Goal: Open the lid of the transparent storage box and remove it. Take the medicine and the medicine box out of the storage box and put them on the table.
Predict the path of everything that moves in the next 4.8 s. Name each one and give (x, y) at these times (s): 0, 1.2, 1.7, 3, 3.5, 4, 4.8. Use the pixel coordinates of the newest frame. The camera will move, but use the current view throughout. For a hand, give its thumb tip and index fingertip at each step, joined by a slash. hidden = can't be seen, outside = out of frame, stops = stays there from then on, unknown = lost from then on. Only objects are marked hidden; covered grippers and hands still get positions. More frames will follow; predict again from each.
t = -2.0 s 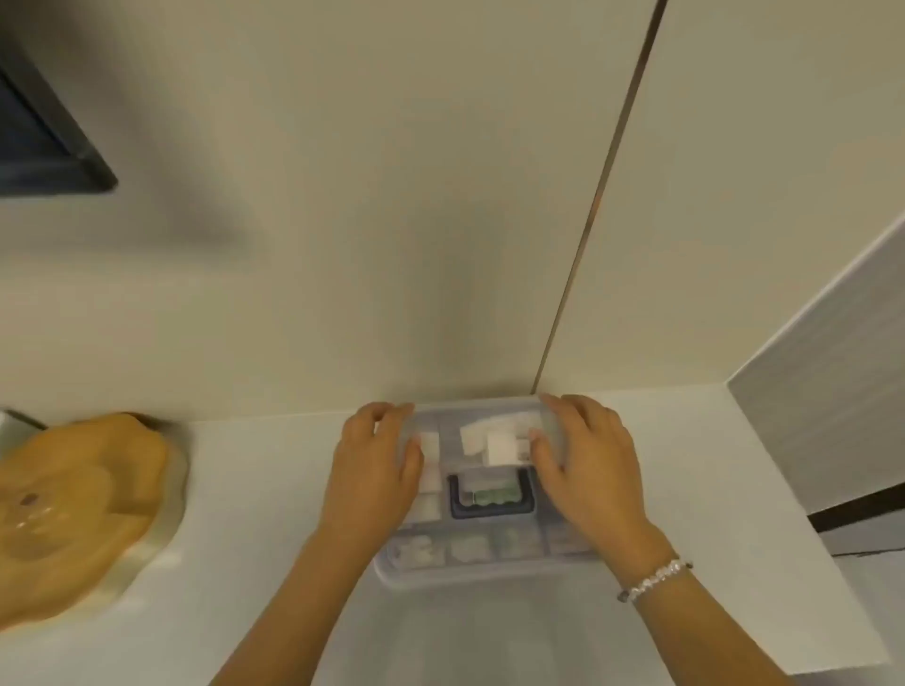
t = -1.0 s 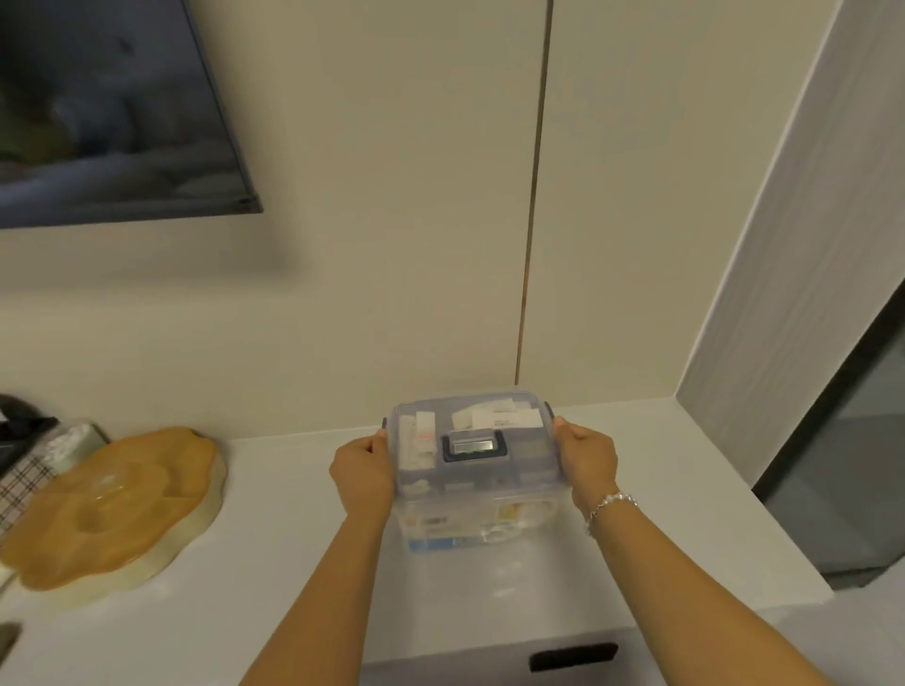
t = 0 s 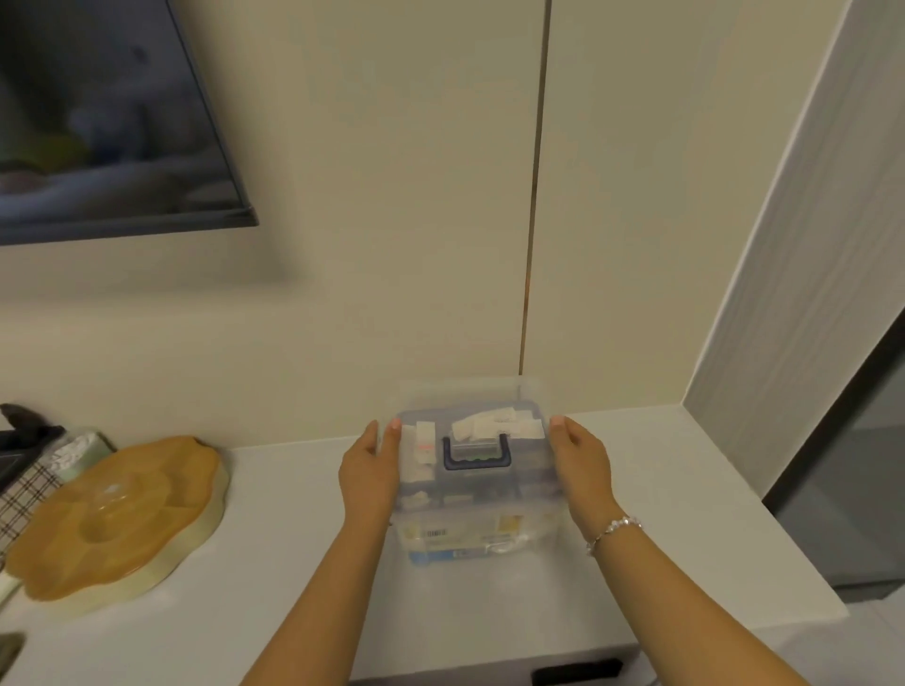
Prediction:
transparent lid with blue handle: (475, 441) (686, 442) (643, 475) (655, 478) stops
purple compartment tray: (475, 458) (475, 458) (475, 458) (477, 454) (477, 456) (478, 454) (478, 431)
left hand: (391, 419)/(381, 429) (666, 432)/(673, 430) (620, 509)/(604, 510) (404, 454)/(399, 437) (402, 452)/(391, 438) (402, 452)/(393, 439) (395, 426)/(396, 405)
right hand: (556, 417)/(550, 446) (711, 467)/(709, 475) (651, 538)/(654, 537) (542, 447)/(553, 449) (551, 445)/(549, 456) (550, 440)/(563, 455) (554, 416)/(549, 414)

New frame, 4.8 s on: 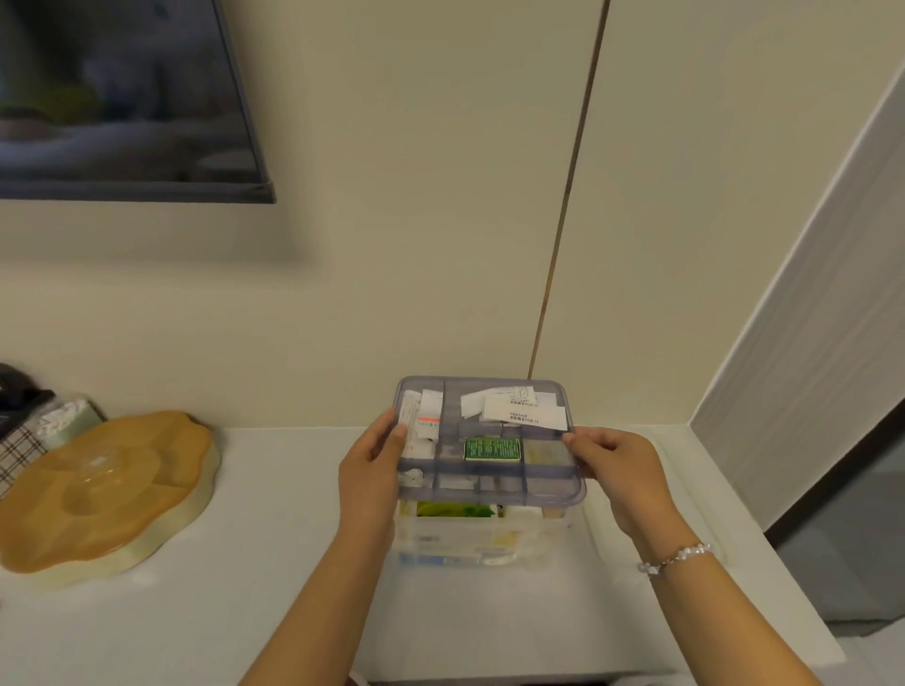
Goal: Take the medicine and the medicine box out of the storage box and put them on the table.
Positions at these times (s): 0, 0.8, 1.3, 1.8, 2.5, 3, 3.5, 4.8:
purple compartment tray: (485, 440) (717, 473) (669, 488) (646, 499) (657, 498) stops
left hand: (399, 427)/(402, 405) (654, 459)/(636, 447) (634, 493)/(621, 470) (612, 491)/(590, 480) (638, 496)/(626, 469) (491, 465)/(494, 457) (472, 469)/(462, 487) (481, 486)/(473, 472)
right hand: (565, 432)/(561, 429) (818, 517)/(808, 493) (743, 526)/(749, 522) (717, 530)/(715, 539) (697, 516)/(687, 503) (561, 487)/(554, 474) (508, 455)/(517, 442) (500, 462)/(503, 461)

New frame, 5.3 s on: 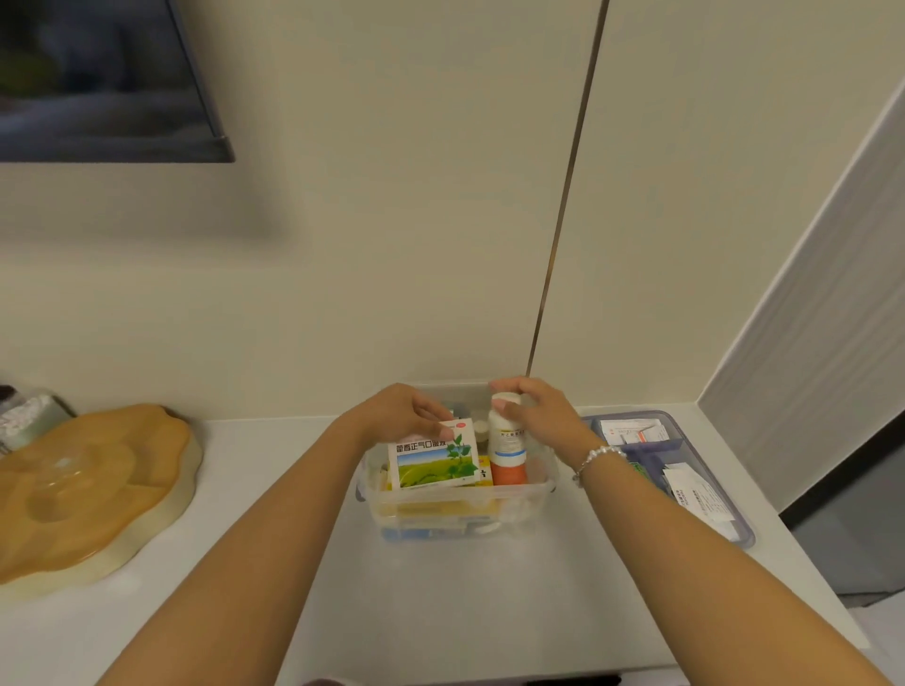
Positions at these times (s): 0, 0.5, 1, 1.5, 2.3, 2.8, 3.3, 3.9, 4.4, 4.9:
white medicine box with green landscape picture: (434, 457) (493, 456) (579, 624) (592, 588) (598, 588) (609, 574) (600, 589) stops
white pill bottle with blue stripe: (506, 430) (587, 443) (690, 602) (680, 581) (685, 575) (703, 574) stops
left hand: (454, 436)/(456, 423) (508, 424)/(516, 408) (608, 598)/(602, 571) (617, 561)/(607, 546) (626, 569)/(612, 542) (640, 559)/(625, 534) (597, 509)/(601, 496) (464, 450)/(471, 451) (435, 429)/(442, 434) (443, 426)/(436, 433)
right hand: (496, 398)/(488, 386) (594, 387)/(588, 374) (680, 549)/(681, 532) (678, 544)/(679, 513) (675, 568)/(675, 534) (693, 563)/(700, 530) (665, 537)/(666, 506) (526, 468)/(520, 448) (467, 453)/(478, 459) (465, 458)/(479, 472)

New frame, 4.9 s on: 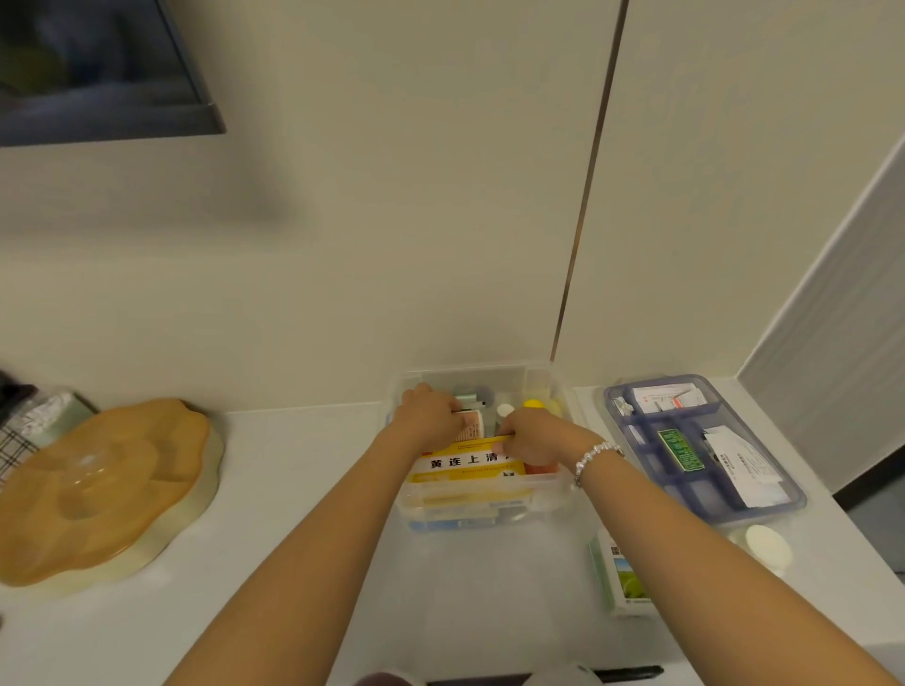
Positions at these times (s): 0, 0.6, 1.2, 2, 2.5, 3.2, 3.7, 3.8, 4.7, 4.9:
yellow medicine box: (468, 467) (531, 433) (571, 427) (707, 531) (663, 549) (640, 553) (662, 561) stops
white pill bottle with tan label: (460, 424) (452, 436) (475, 442) (579, 516) (566, 577) (562, 590) (581, 580) (600, 579) outside (880, 583)
left hand: (467, 412)/(459, 419) (466, 407)/(453, 416) (480, 460)/(471, 432) (592, 465)/(589, 486) (618, 532)/(599, 532) (609, 540)/(594, 538) (632, 531)/(594, 495) (652, 528)/(614, 490) (895, 538)/(842, 509) (801, 521)/(772, 498)
right hand: (491, 444)/(507, 458) (546, 380)/(543, 382) (614, 395)/(622, 384) (770, 470)/(764, 481) (717, 496)/(725, 497) (671, 560)/(679, 519) (697, 573)/(683, 544) (693, 574)/(677, 543) outside (881, 586)/(891, 545)

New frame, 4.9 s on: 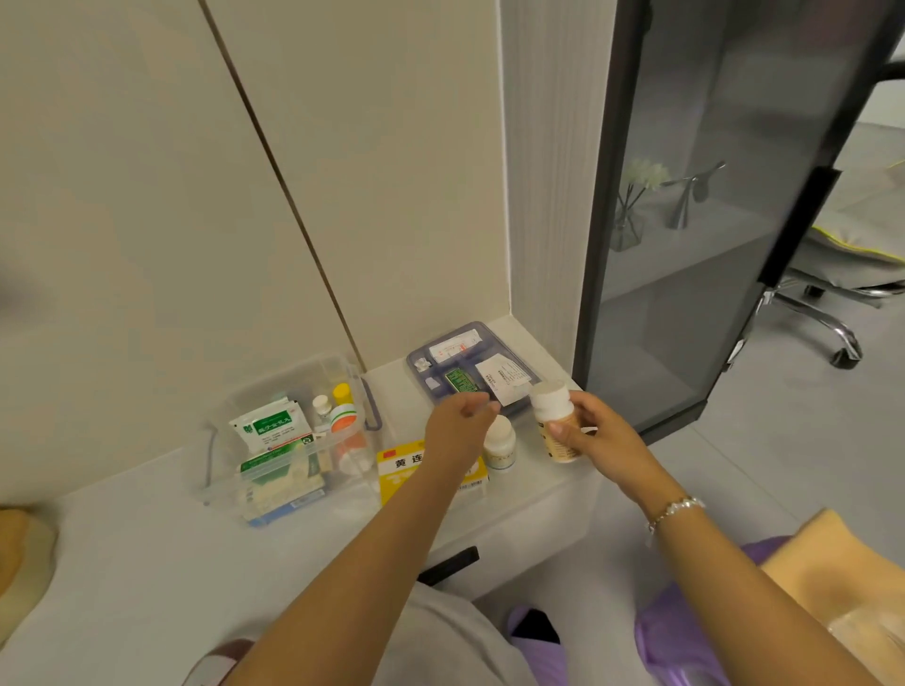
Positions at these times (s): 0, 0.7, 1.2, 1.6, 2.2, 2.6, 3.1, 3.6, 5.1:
white pill bottle with tan label: (556, 421) (532, 423) stops
green and white medicine box: (280, 471) (280, 471) (280, 471) (280, 471) (293, 457) (292, 458) (280, 403) (396, 413) (420, 457)
left hand: (494, 399)/(488, 392) (484, 412)/(478, 404) (394, 405)/(402, 390) (281, 419)/(287, 408) (289, 427)/(297, 436) (295, 437)/(301, 436) (294, 367)/(297, 361) (365, 418)/(362, 400) (300, 401)/(308, 412)
right hand: (548, 422)/(554, 394) (529, 435)/(540, 398) (435, 410)/(437, 387) (327, 411)/(324, 395) (298, 421)/(301, 413) (298, 420)/(300, 411) (305, 378)/(313, 344) (406, 378)/(407, 365) (335, 418)/(331, 407)

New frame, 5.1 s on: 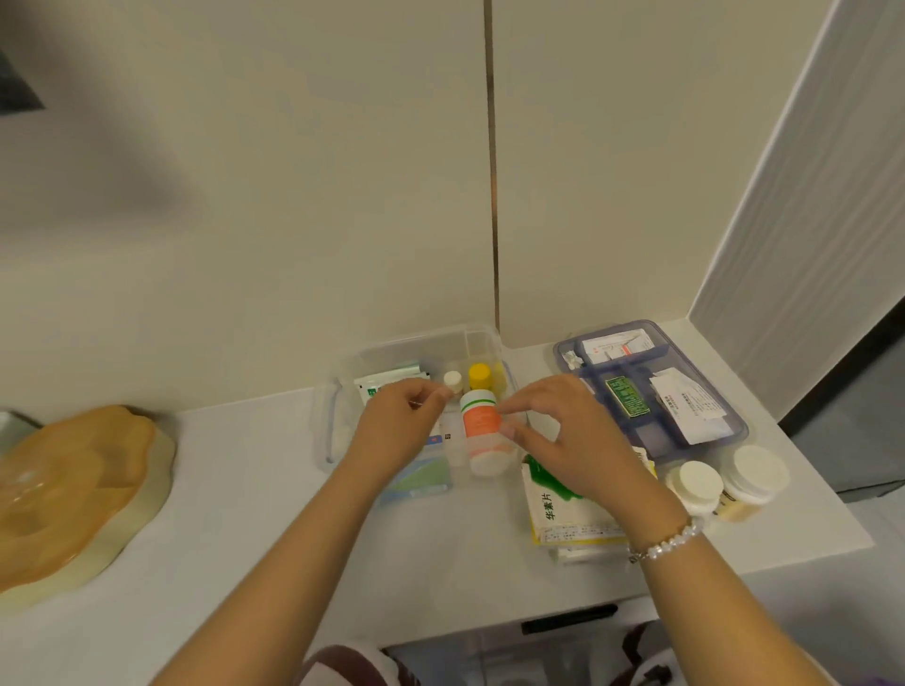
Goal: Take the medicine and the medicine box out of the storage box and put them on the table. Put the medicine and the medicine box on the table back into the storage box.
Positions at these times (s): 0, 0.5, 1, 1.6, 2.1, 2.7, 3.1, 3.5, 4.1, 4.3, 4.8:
blue and green medicine box: (413, 477) (413, 477) (403, 467) (411, 428) (408, 445) (399, 546) (393, 564) (391, 565) stops
left hand: (448, 385)/(455, 401) (432, 410)/(436, 412) (438, 432)/(432, 437) (435, 399)/(440, 385) (445, 392)/(448, 386) (362, 537)/(342, 540) (363, 567)/(352, 560) (364, 560)/(331, 534) (508, 549)/(500, 538) (528, 528)/(516, 513) (535, 504)/(543, 496)
right hand: (497, 422)/(489, 405) (472, 428)/(461, 419) (472, 432)/(462, 423) (470, 433)/(462, 416) (447, 431)/(437, 404) (430, 540)/(427, 531) (412, 563)/(430, 543) (419, 555)/(435, 534) (584, 549)/(580, 519) (632, 527)/(631, 504) (623, 505)/(633, 517)

